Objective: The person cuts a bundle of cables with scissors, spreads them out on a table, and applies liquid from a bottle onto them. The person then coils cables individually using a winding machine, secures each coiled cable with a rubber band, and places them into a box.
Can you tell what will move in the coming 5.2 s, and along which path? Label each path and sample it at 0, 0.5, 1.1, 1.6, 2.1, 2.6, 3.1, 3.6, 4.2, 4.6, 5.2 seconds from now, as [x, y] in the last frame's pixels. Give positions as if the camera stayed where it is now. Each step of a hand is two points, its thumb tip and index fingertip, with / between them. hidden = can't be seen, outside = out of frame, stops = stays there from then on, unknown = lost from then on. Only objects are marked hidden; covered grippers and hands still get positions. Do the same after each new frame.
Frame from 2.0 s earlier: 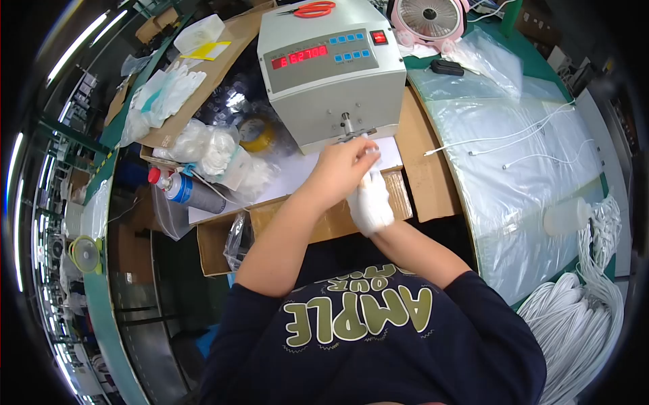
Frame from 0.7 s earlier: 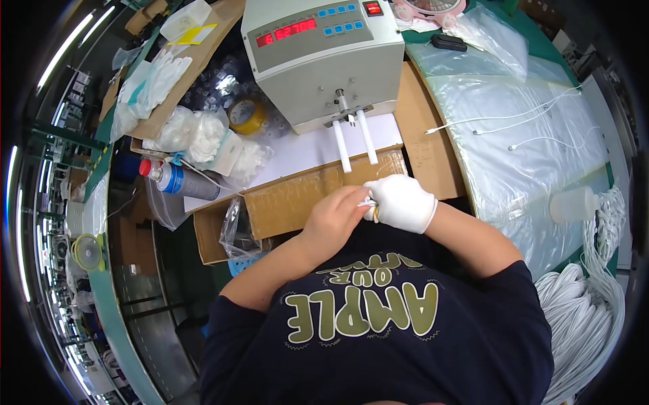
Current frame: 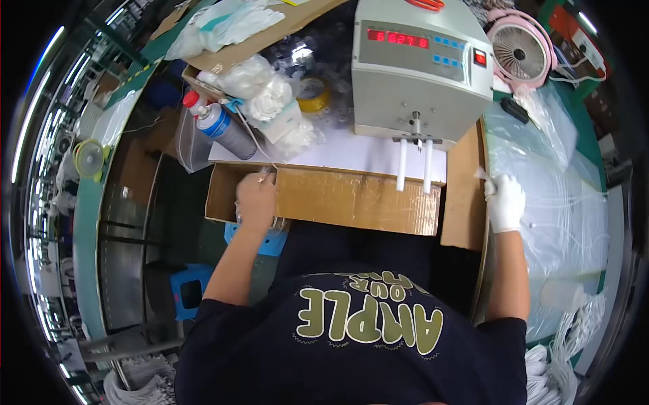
white cable: [537, 199] [549, 203] [541, 171] [520, 205] [434, 162] [441, 221] [419, 236] [412, 228] [414, 224] [266, 179] hidden
small clear band: hidden hidden [348, 141] [346, 143] [422, 141] [416, 205] [405, 231] [398, 225] [390, 219] [264, 180] hidden
left hand: [275, 184]/[273, 174] [339, 137]/[340, 125] [350, 151]/[344, 139] [346, 147]/[345, 133] [423, 148]/[424, 131] [414, 212]/[426, 204] [401, 237]/[414, 225] [396, 232]/[406, 216] [397, 223]/[405, 219] [260, 181]/[259, 171] [342, 156]/[341, 143]
right hand: [492, 180]/[499, 186] [493, 177]/[497, 183] [446, 162]/[449, 161] [459, 175]/[468, 177] [414, 162]/[410, 150] [414, 224]/[420, 213] [403, 239]/[412, 229] [391, 234]/[403, 225] [401, 226]/[407, 214] [524, 202]/[527, 196] [518, 198]/[522, 201]

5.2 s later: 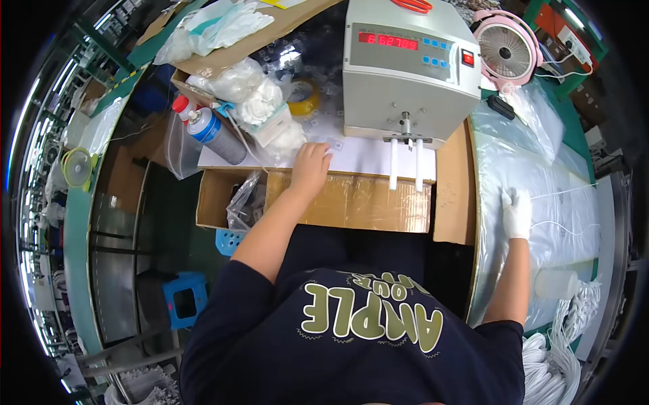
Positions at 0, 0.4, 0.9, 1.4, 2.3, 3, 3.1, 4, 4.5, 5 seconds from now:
white cable: [553, 193] [518, 184] [517, 189] [512, 195] [440, 171] [441, 222] [442, 213] [430, 210] [421, 222] [271, 190]
small clear band: hidden [321, 162] [327, 174] [337, 178] [429, 144] [415, 219] [409, 211] [391, 206] [385, 220] [255, 191]
left hand: [332, 158]/[331, 145] [331, 161]/[326, 146] [330, 178]/[329, 163] [340, 184]/[339, 169] [427, 150]/[428, 136] [409, 227]/[422, 212] [404, 218]/[416, 202] [395, 211]/[401, 205] [400, 224]/[406, 218] [249, 194]/[249, 181]
right hand: [507, 193]/[511, 196] [445, 174]/[452, 171] [443, 171]/[444, 171] [447, 158]/[443, 154] [406, 156]/[400, 145] [404, 228]/[413, 220] [400, 223]/[408, 215] [407, 214]/[412, 200] [401, 225]/[405, 214] [534, 227]/[537, 224]

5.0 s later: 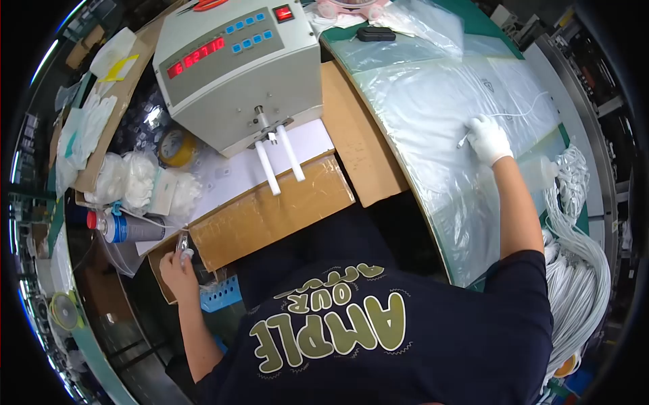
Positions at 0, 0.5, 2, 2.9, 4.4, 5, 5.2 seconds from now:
bundle of white cables: [586, 248] [586, 248] [586, 248] [586, 248] [586, 248] [617, 291] hidden
white cable: [512, 114] [357, 171] [278, 178] [275, 233] hidden hidden hidden
small clear band: hidden hidden [289, 148] [289, 220] hidden hidden hidden
left hand: [183, 259]/[176, 248] [237, 175]/[221, 165] [290, 159]/[292, 147] [289, 227]/[287, 207] [200, 248]/[190, 233] [217, 244]/[217, 229] [193, 240]/[195, 228]
right hand: [470, 133]/[473, 128] [306, 194]/[306, 186] [282, 162]/[272, 155] [292, 226]/[295, 211] [544, 277]/[561, 229] [614, 299]/[621, 289] unknown

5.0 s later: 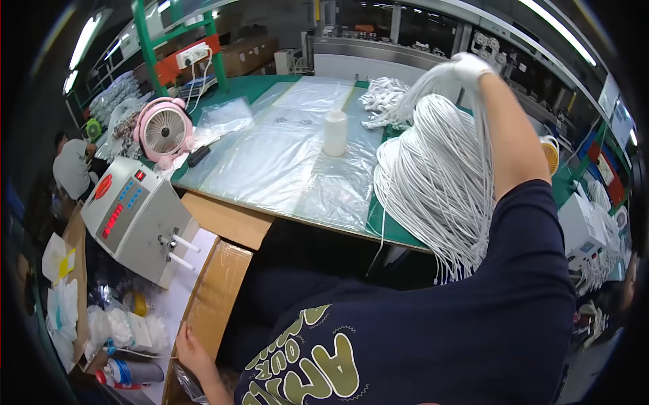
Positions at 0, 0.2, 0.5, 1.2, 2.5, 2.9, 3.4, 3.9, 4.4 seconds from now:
red-handled scissors: [102, 188] [102, 188] [102, 188] hidden hidden outside outside [107, 292] [104, 197]
bundle of white cables: [456, 73] [518, 67] [492, 106] hidden hidden outside outside outside outside
left hand: [188, 333]/[182, 324] [177, 349]/[175, 343] [170, 343]/[168, 338] unknown
right hand: [451, 75]/[451, 67] [526, 67]/[517, 69] [511, 81]/[480, 84] unknown

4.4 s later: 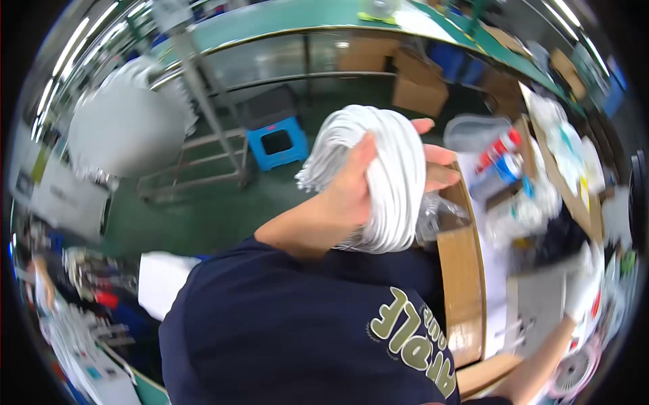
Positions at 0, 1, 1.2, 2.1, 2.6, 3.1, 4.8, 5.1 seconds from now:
bundle of white cables: [390, 162] [380, 189] [388, 182] [376, 199] [434, 203] [391, 252] [450, 241] [590, 229]
left hand: [355, 124]/[429, 122] [353, 126]/[414, 123] [355, 155]/[420, 155] [328, 121]/[357, 121] [359, 82]/[379, 88] [366, 200]/[401, 223] unknown
right hand: [582, 255]/[587, 243] [434, 355]/[432, 359] [435, 319]/[441, 310] [380, 288]/[369, 268] [437, 325]/[413, 283] [392, 295]/[375, 275] [493, 266]/[471, 219] [384, 234]/[410, 208]

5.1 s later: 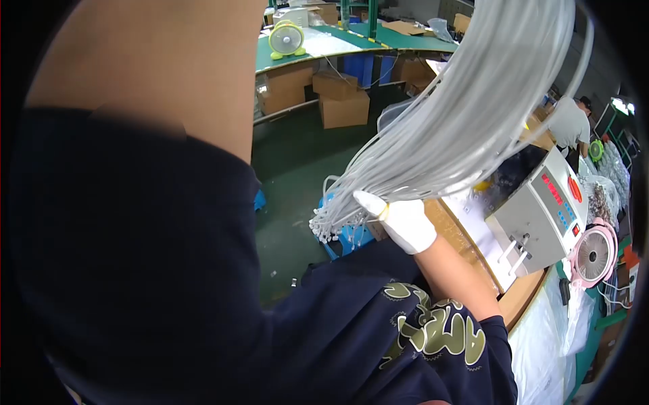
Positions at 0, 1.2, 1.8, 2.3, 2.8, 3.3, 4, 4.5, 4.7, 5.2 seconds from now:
translucent squeeze bottle: hidden outside outside outside outside outside [556, 378] hidden hidden [571, 365]
bundle of white cables: [477, 101] hidden hidden [558, 353] [555, 353] [550, 360] [545, 374] [554, 394] stops
right hand: [357, 208]/[369, 184] [471, 218]/[454, 153] unknown

